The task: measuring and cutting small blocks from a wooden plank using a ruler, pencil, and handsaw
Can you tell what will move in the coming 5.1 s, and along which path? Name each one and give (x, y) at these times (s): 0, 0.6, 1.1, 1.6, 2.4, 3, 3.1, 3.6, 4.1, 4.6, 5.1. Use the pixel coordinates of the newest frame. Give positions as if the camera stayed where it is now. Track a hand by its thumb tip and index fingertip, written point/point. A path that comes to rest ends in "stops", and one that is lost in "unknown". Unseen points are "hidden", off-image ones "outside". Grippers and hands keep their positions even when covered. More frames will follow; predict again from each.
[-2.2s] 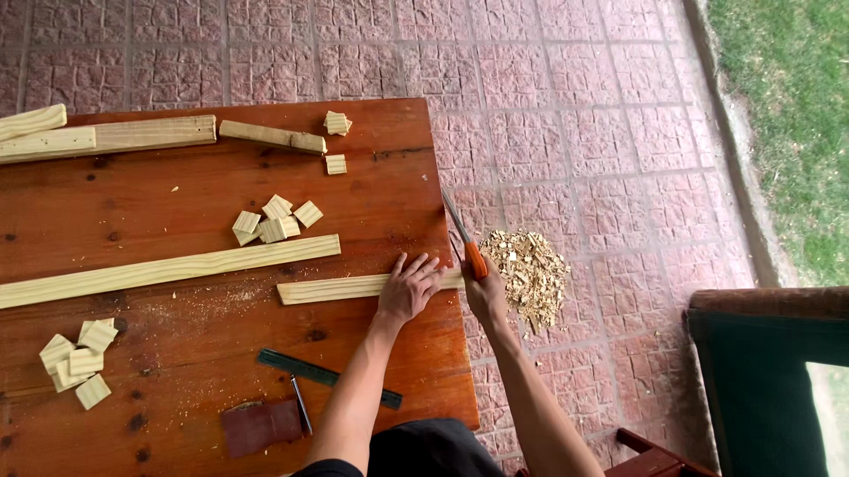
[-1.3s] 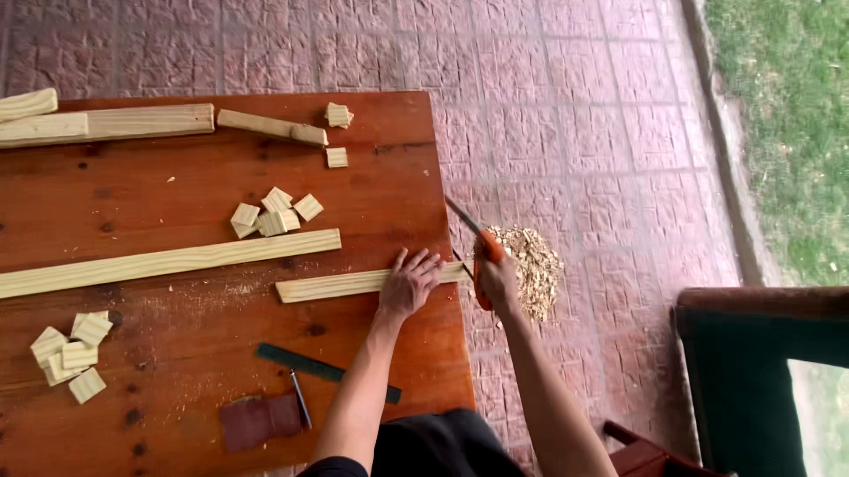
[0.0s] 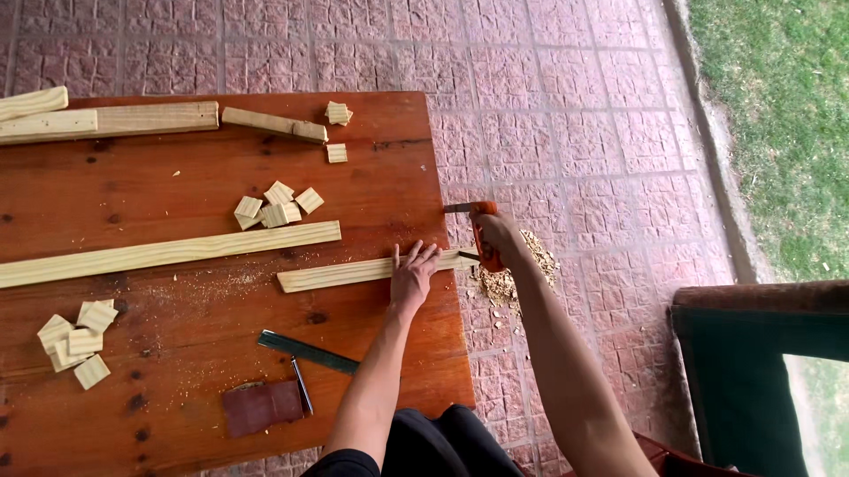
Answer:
hacksaw with orange handle: (478, 223) (464, 229) (471, 231) (481, 247) (471, 233) (483, 246) (483, 243) (494, 255) (492, 255) (478, 235) (475, 232)
right hand: (479, 215)/(481, 222) (463, 230)/(461, 237) (474, 238)/(466, 235) (484, 265)/(484, 279) (470, 247)/(469, 260) (484, 260)/(485, 275) (483, 254)/(479, 271) (494, 280)/(502, 280) (490, 280)/(495, 288) (476, 257)/(473, 269) (472, 251)/(470, 258)

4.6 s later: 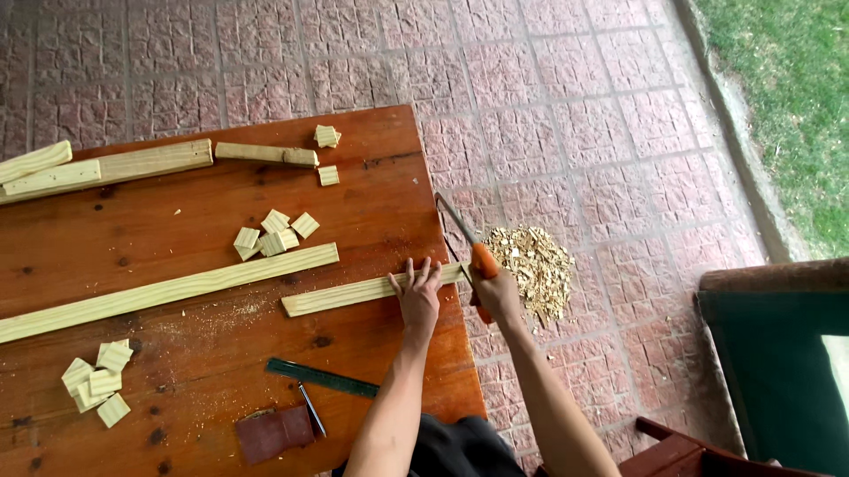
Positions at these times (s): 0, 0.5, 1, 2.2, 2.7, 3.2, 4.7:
right hand: (472, 270)/(470, 282) (469, 264)/(468, 270) (461, 256)/(464, 267) (460, 267)/(470, 275) (467, 276)/(472, 280) (468, 249)/(473, 262) (469, 249)/(472, 259)

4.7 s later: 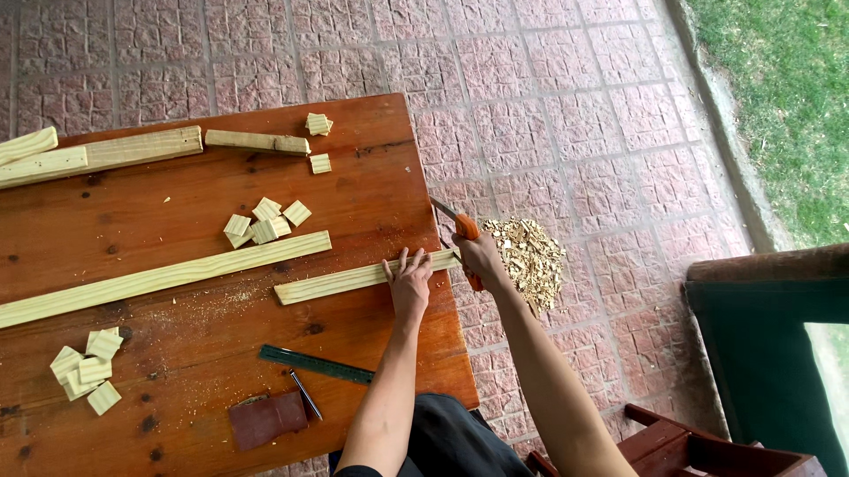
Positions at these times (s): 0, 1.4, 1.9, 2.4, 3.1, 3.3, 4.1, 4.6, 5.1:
right hand: (457, 236)/(460, 246) (447, 248)/(449, 256) (450, 223)/(453, 238) (455, 247)/(460, 259) (458, 251)/(461, 265) (460, 254)/(466, 268) (457, 258)/(462, 271) (448, 251)/(455, 262) (455, 254)/(459, 266)

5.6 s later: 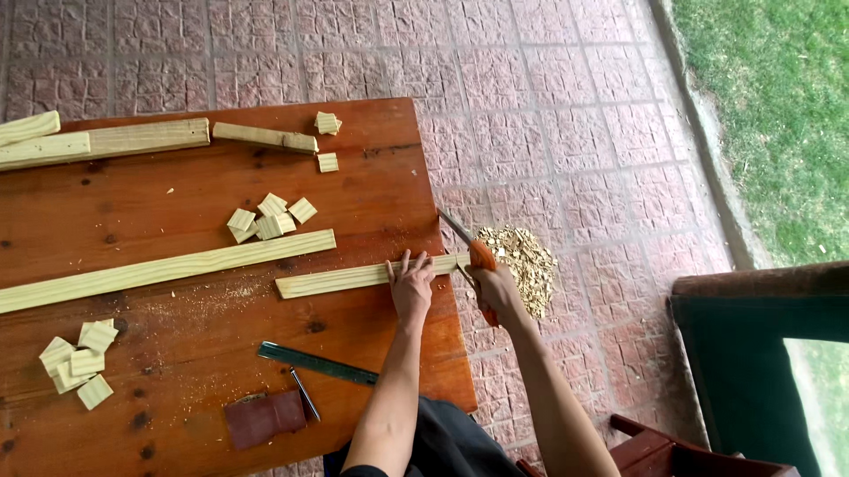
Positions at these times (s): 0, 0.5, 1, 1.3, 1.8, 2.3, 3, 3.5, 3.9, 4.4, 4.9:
right hand: (470, 269)/(474, 280) (457, 261)/(458, 272) (468, 263)/(471, 275) (471, 270)/(476, 282) (476, 276)/(484, 290) (482, 279)/(480, 286) (463, 269)/(468, 280) (469, 258)/(471, 268) (460, 254)/(464, 266) (462, 262)/(466, 271) (465, 272)/(469, 282)

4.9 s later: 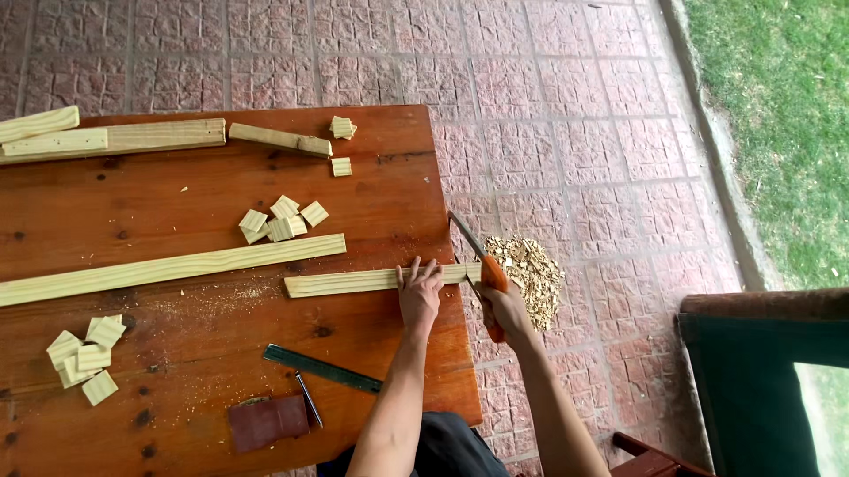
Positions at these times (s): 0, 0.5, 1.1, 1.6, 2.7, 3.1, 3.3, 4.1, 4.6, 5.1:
hacksaw with orange handle: (483, 262) (483, 253) (481, 249) (476, 249) (492, 268) (493, 263) (492, 257) (488, 246) (478, 247) (476, 246)
short pale wooden plank: (382, 280) (380, 279) (381, 279) (378, 281) (382, 281) (377, 287) (369, 287) (366, 293) stops
left hand: (442, 281)/(442, 269) (442, 280)/(442, 267) (443, 280)/(444, 268) (442, 281)/(442, 268) (443, 282)/(442, 269) (470, 270)/(465, 268) (470, 278)/(459, 279) (459, 274)/(461, 280) (460, 268)/(458, 271) (460, 270)/(458, 274)
right hand: (477, 283)/(481, 294) (476, 261)/(482, 276) (478, 266)/(481, 278) (465, 251)/(469, 266) (489, 283)/(492, 296) (486, 277)/(490, 292) (485, 276)/(491, 292) (481, 266)/(482, 279) (477, 266)/(476, 278) (474, 265)/(472, 275)

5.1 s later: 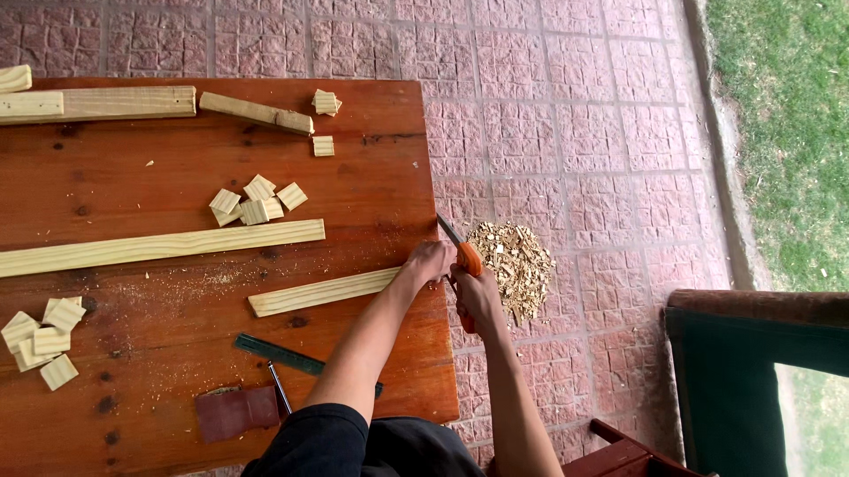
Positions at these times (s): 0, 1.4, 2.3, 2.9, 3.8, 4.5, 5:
hacksaw with orange handle: (460, 252) (473, 267) (419, 231) (391, 208) (395, 201) stops
short pale wooden plank: (346, 286) (347, 290) (347, 301) (347, 301) (320, 311) (317, 315) (302, 313)
dark metal ruler: (306, 364) (306, 364) (306, 364) (306, 364) (321, 379) (417, 357) (438, 335)
small square wooden block: hidden (459, 269) (318, 250) (265, 212) stops
left hand: (446, 267)/(444, 271) (461, 265)/(453, 260) (311, 252)/(318, 256) (274, 243)/(274, 230) (277, 321)/(283, 301) (345, 362)/(335, 331) (348, 336)/(338, 309)
right hand: (457, 270)/(455, 280) (476, 284)/(473, 296) (424, 310)/(426, 295) (368, 292)/(381, 271) (328, 385)/(336, 371) (436, 362)/(421, 349) (439, 337)/(439, 328)

